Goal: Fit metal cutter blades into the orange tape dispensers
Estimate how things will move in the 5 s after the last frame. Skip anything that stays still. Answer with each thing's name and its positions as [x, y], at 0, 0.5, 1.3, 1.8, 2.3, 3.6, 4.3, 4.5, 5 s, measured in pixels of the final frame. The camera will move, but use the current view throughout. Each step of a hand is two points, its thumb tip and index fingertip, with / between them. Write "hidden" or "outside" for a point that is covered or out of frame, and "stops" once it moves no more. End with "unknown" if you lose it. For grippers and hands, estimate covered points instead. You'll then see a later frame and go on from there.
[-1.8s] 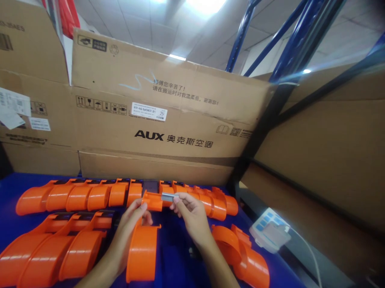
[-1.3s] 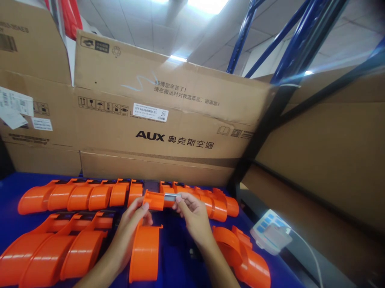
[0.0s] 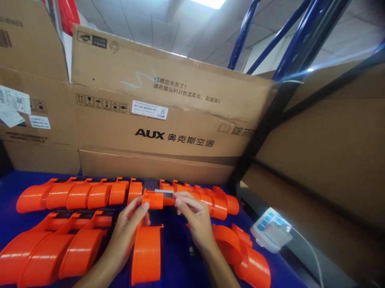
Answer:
orange tape dispenser: [147, 245] [151, 248] [140, 244] [135, 239] hidden [157, 252] [156, 252] [148, 253] [141, 251]
metal cutter blade: [164, 192] [159, 195] [152, 190] [146, 187] hidden [158, 201] [158, 199] [157, 200] [152, 197]
black plastic blade holder: hidden hidden hidden hidden hidden [167, 199] [159, 205] [156, 206] [152, 203]
left hand: [149, 200]/[150, 203] [153, 206]/[149, 219] [145, 199]/[144, 216] [138, 198]/[137, 210] unknown
right hand: [176, 199]/[172, 198] [171, 203]/[165, 202] [163, 229]/[161, 222] [159, 231]/[156, 217] [156, 223]/[151, 217] [174, 202]/[172, 195] [167, 209]/[163, 202] [169, 207]/[164, 194] [161, 232]/[163, 221]

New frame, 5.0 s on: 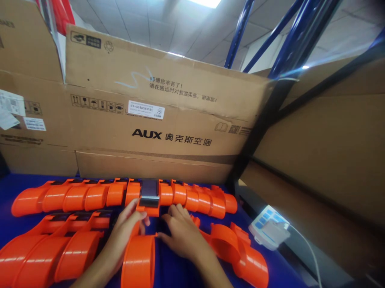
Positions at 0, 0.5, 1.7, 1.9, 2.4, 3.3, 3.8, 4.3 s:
orange tape dispenser: [139, 251] [140, 250] [143, 251] [144, 251] [146, 250] [145, 250] [146, 250] [152, 253]
black plastic blade holder: [149, 203] [149, 202] [152, 204] [150, 204] [149, 204] [149, 204] [149, 203] [157, 209]
small blue side cover: hidden hidden [175, 204] [170, 206] [169, 202] [163, 210] [162, 210] [164, 213]
left hand: [146, 210]/[146, 206] [146, 208]/[146, 204] [150, 208]/[148, 200] [151, 209]/[149, 202] [151, 207]/[149, 202] [150, 208]/[147, 199] [152, 207]/[151, 202] [163, 225]/[163, 201]
right hand: [160, 232]/[161, 221] [158, 220]/[159, 221] [177, 195]/[173, 205] [173, 199]/[172, 203] [166, 204]/[172, 185] [162, 210]/[166, 218] [162, 211]/[165, 216] [166, 207]/[163, 197]

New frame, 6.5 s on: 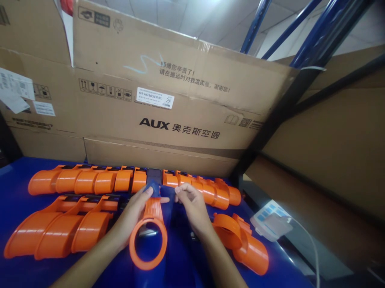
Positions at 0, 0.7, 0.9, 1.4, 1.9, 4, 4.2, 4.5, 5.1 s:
orange tape dispenser: [149, 230] [153, 235] [167, 223] [172, 220] [169, 217] hidden hidden hidden [6, 227]
small blue side cover: [153, 190] [155, 194] [155, 195] [154, 198] hidden hidden hidden hidden hidden
left hand: [153, 186]/[161, 185] [156, 191]/[160, 188] [156, 193]/[157, 186] [156, 197]/[153, 183] [153, 204]/[153, 184] unknown
right hand: [177, 186]/[178, 195] [174, 192]/[174, 189] [173, 197]/[173, 188] [172, 200]/[171, 189] [169, 219]/[172, 189] [204, 185]/[178, 185] [203, 185]/[179, 185] [196, 185]/[177, 186] [191, 186]/[194, 174]

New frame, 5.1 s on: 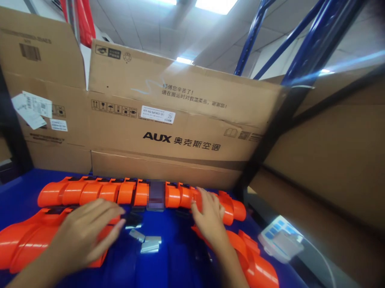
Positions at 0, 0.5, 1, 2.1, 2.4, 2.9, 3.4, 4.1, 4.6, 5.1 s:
orange tape dispenser: [197, 200] [197, 203] [198, 201] [153, 203] [142, 191] [138, 189] [143, 190] [147, 225] [142, 221] [155, 255]
metal cutter blade: hidden hidden hidden hidden hidden hidden hidden hidden [171, 218] [168, 227]
left hand: [116, 223]/[123, 215] [176, 217]/[179, 214] [171, 216]/[172, 215] [151, 191]/[147, 181] [141, 186]/[138, 174] [135, 183]/[134, 172] [146, 187]/[140, 173] [152, 206]/[147, 186] [138, 198]/[145, 188] [165, 211]/[161, 203]
right hand: [193, 199]/[195, 187] [199, 216]/[199, 190] [200, 210]/[199, 191] [170, 223]/[174, 196] [145, 264]/[143, 248] outside/[130, 280] [167, 230]/[160, 229] [164, 238]/[163, 240] [177, 219]/[175, 221] [172, 224]/[169, 223]

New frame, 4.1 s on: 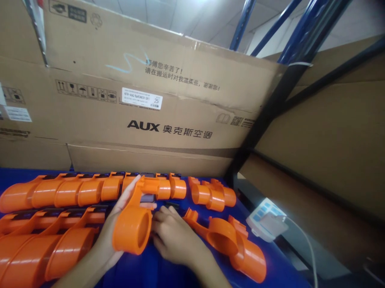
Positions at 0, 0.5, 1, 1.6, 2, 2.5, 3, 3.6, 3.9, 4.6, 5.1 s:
orange tape dispenser: [134, 222] [128, 218] [143, 252] [141, 250] [133, 240] [138, 241] [135, 240] [139, 239] stops
metal cutter blade: hidden [161, 211] [158, 220] [156, 232] [154, 230] [167, 193] [165, 196] [160, 188] [154, 190] stops
left hand: [138, 202]/[134, 180] [123, 194]/[132, 182] [154, 205]/[150, 196] [150, 203]/[149, 195] [145, 194]/[141, 188] [145, 197]/[143, 191] [147, 196]/[143, 187] [144, 197]/[138, 185] [147, 200]/[140, 186] stops
right hand: [154, 232]/[153, 234] [168, 212]/[165, 214] [163, 217]/[159, 216] [164, 223]/[165, 222] [160, 236]/[162, 233] [171, 194]/[169, 198] [170, 192]/[167, 196] [169, 195]/[166, 185] [162, 201]/[156, 192] [173, 208]/[173, 205] [168, 211]/[164, 206]

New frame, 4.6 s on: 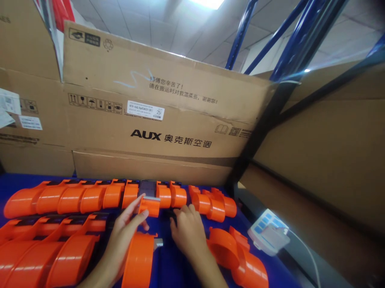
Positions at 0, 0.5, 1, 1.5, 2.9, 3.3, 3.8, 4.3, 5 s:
orange tape dispenser: [139, 250] [139, 251] [144, 253] [144, 254] [143, 254] [144, 255] [144, 253] [145, 253] [143, 257]
black plastic blade holder: [170, 214] [167, 216] [162, 204] [156, 205] [151, 205] stops
small blue side cover: hidden hidden hidden hidden hidden [172, 211] [163, 209] [164, 214] [166, 213]
left hand: [146, 208]/[140, 193] [146, 208]/[142, 194] [150, 211]/[146, 195] [151, 212]/[147, 196] [150, 213]/[146, 198] [152, 214]/[146, 201] [151, 211]/[145, 200] [152, 212]/[146, 201] [154, 213]/[148, 198]
right hand: [173, 217]/[173, 214] [168, 219]/[164, 215] [167, 211]/[164, 200] [164, 212]/[160, 202] [175, 216]/[171, 219] [171, 206]/[173, 204] [164, 212]/[166, 212] [162, 217]/[163, 222] [170, 212]/[169, 205]

